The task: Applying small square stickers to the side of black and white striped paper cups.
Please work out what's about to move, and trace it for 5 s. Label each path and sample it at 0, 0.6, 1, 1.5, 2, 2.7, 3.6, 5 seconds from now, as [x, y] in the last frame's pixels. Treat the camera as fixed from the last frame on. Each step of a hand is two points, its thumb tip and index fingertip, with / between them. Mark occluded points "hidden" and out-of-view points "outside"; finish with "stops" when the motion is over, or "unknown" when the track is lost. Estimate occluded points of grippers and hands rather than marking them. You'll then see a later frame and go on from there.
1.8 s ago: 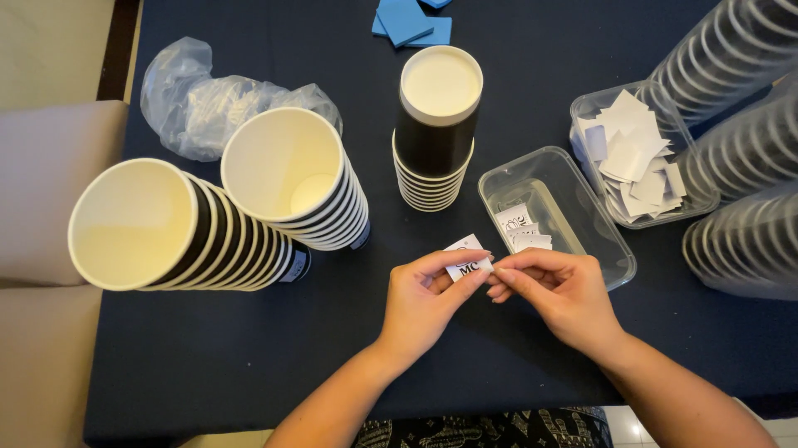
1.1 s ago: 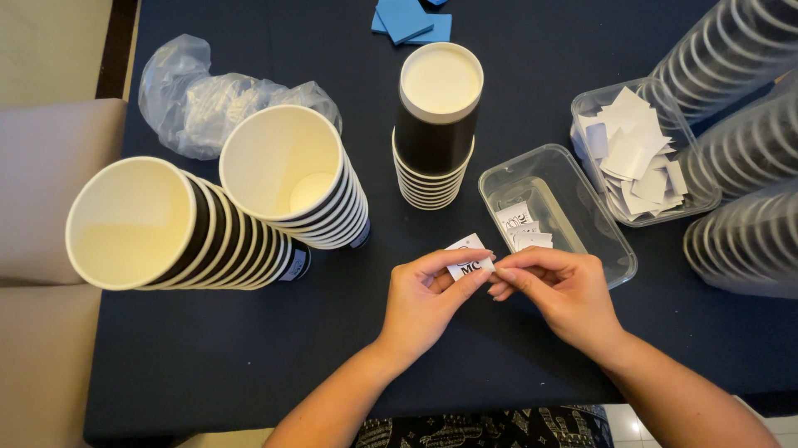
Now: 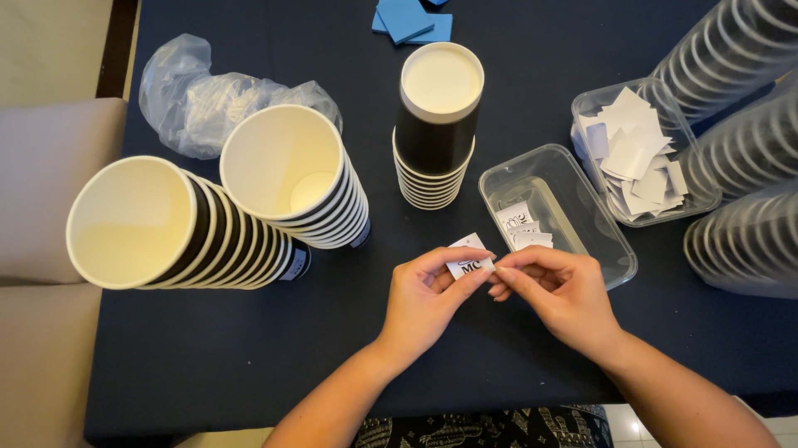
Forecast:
white square MC logo sticker: [469, 256] [481, 247] [483, 245] [476, 238] [486, 245] outside [529, 369] [489, 286]
black paper cup with white rim: [439, 111] [439, 111] [439, 111] [439, 111] [439, 111] [434, 118] [465, 237] [469, 271]
white sticker backing paper: hidden hidden [502, 245] [626, 151] stops
left hand: [487, 273]/[484, 251] [499, 281]/[482, 266] [466, 256]/[465, 258] [450, 258]/[448, 248] [465, 276]/[456, 263] [467, 174]/[377, 121] [432, 270]/[477, 254] [474, 295]/[440, 215]
right hand: [501, 273]/[494, 270] [498, 269]/[496, 267] [535, 243]/[531, 244] [616, 177]/[594, 208] [508, 254]/[506, 260] [387, 140]/[465, 6] [468, 310]/[508, 284] [496, 270]/[509, 278]

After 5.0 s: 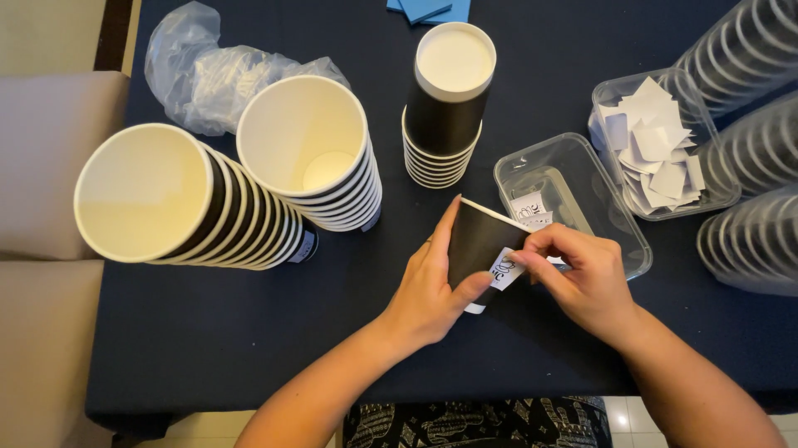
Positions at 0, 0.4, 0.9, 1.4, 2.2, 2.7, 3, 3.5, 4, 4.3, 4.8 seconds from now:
white square MC logo sticker: [505, 269] [501, 264] [502, 264] [505, 280] [512, 280] [453, 316] [286, 142] hidden hidden hidden hidden
black paper cup with white rim: [485, 254] [484, 255] [496, 262] [499, 251] [503, 263] [417, 233] [143, 90] [296, 134] stops
white square MC logo sticker: [545, 248] [545, 248] [545, 248] [545, 248] [545, 248] [545, 248] [545, 248] [551, 246] [526, 272] [503, 244] [488, 242]
left hand: [494, 275]/[458, 195] [490, 262]/[455, 200] [469, 258]/[466, 209] [484, 277]/[457, 208] [481, 274]/[465, 215] [463, 335]/[333, 232] [355, 165]/[54, 220] [379, 162]/[135, 219] [529, 279]/[501, 267] [486, 247]/[495, 248] [493, 255]/[487, 239]
right hand: [513, 253]/[526, 262] [511, 249]/[526, 255] [507, 265]/[562, 253] [513, 261]/[566, 249] [495, 283]/[551, 277] [564, 204]/[574, 216] [553, 240]/[558, 211] [561, 236]/[555, 228] [529, 264]/[533, 241] [529, 248]/[534, 230] [501, 270]/[501, 259]

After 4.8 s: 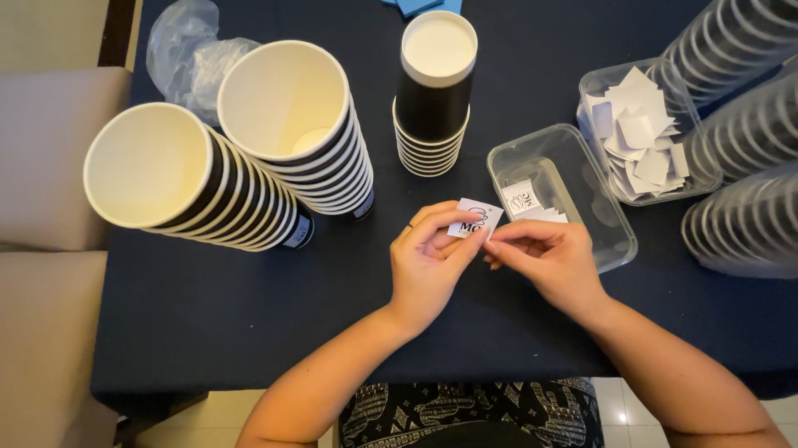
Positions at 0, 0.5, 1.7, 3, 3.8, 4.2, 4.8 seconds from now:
white square MC logo sticker: [475, 220] [474, 218] [476, 222] [477, 222] [478, 223] [491, 233] [466, 198]
left hand: [479, 232]/[474, 217] [489, 239]/[481, 220] [494, 244]/[481, 222] [493, 244]/[482, 223] [492, 245]/[482, 223] [508, 253]/[499, 227] [439, 213]/[444, 209]
right hand: [489, 248]/[489, 239] [503, 237]/[499, 233] [506, 241]/[500, 242] [507, 239]/[500, 244] [507, 240]/[501, 245] [503, 248]/[501, 247] [619, 157]/[613, 159]

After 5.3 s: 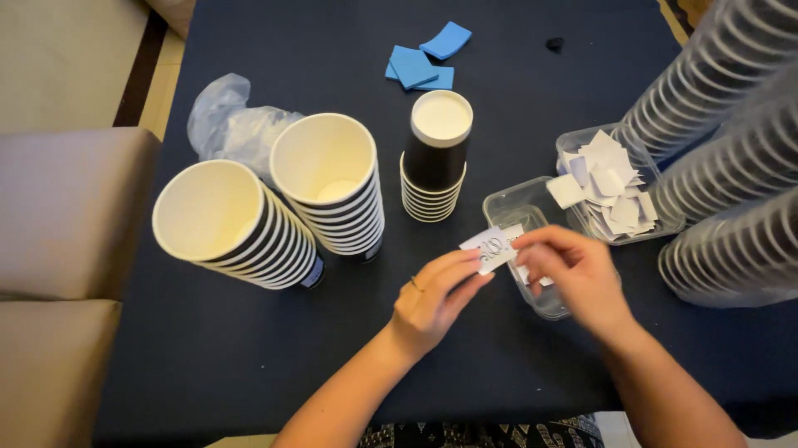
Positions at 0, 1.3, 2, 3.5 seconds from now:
white square MC logo sticker: [489, 250] hidden [523, 277] [496, 268]
black paper cup with white rim: [438, 141] [544, 67] [472, 244] [479, 256]
left hand: [488, 277]/[476, 262] [472, 183]/[382, 139] [461, 249]/[474, 231] [507, 303]/[454, 215]
right hand: [529, 244]/[515, 246] [529, 78]/outside [515, 291]/[534, 263] [503, 251]/[515, 262]

